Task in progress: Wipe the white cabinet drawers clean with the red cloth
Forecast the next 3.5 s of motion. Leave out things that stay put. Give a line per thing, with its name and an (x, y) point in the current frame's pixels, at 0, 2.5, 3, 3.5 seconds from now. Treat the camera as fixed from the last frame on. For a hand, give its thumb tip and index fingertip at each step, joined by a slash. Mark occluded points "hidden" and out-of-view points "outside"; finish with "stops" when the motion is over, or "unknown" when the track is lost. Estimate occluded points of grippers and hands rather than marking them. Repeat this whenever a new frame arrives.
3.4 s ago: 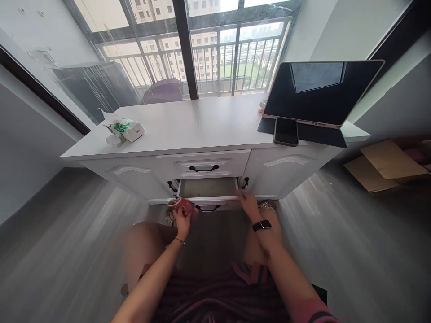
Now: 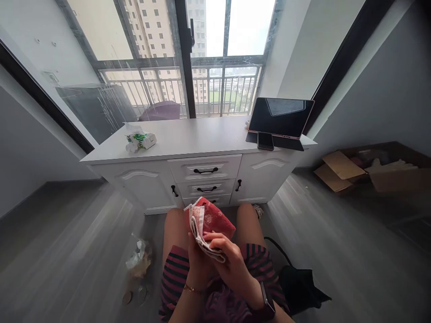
red cloth with white trim: (209, 228) hidden (185, 207) (203, 167)
white drawer with black handle: (205, 169) (203, 176) (204, 190) (206, 205)
right hand: (211, 254)/(207, 252) (206, 181)/(206, 177) (207, 198)/(206, 195) (210, 214)/(207, 209)

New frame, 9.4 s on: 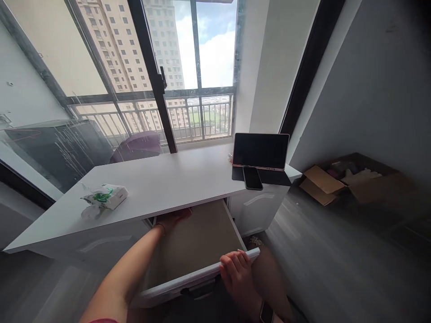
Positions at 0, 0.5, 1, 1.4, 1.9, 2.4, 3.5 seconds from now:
red cloth with white trim: hidden (186, 250) (150, 264) (101, 283) (163, 292) (234, 264) (159, 300)
white drawer with black handle: (200, 282) (202, 284) (200, 293) (199, 289) (202, 285) (199, 292) (198, 284)
right hand: (223, 263)/(220, 261) (223, 265)/(221, 263) (242, 260)/(235, 250) (247, 258)/(243, 252) (248, 254)/(241, 253) (252, 249)/(243, 254) (249, 248)/(244, 251)

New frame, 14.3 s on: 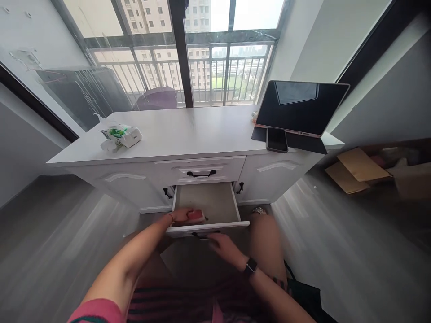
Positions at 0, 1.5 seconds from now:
red cloth with white trim: (193, 216) (225, 219)
white drawer with black handle: (206, 230) (204, 221)
left hand: (188, 220)/(194, 216) (229, 219)/(228, 216)
right hand: (212, 244)/(207, 237) (234, 207)/(234, 210)

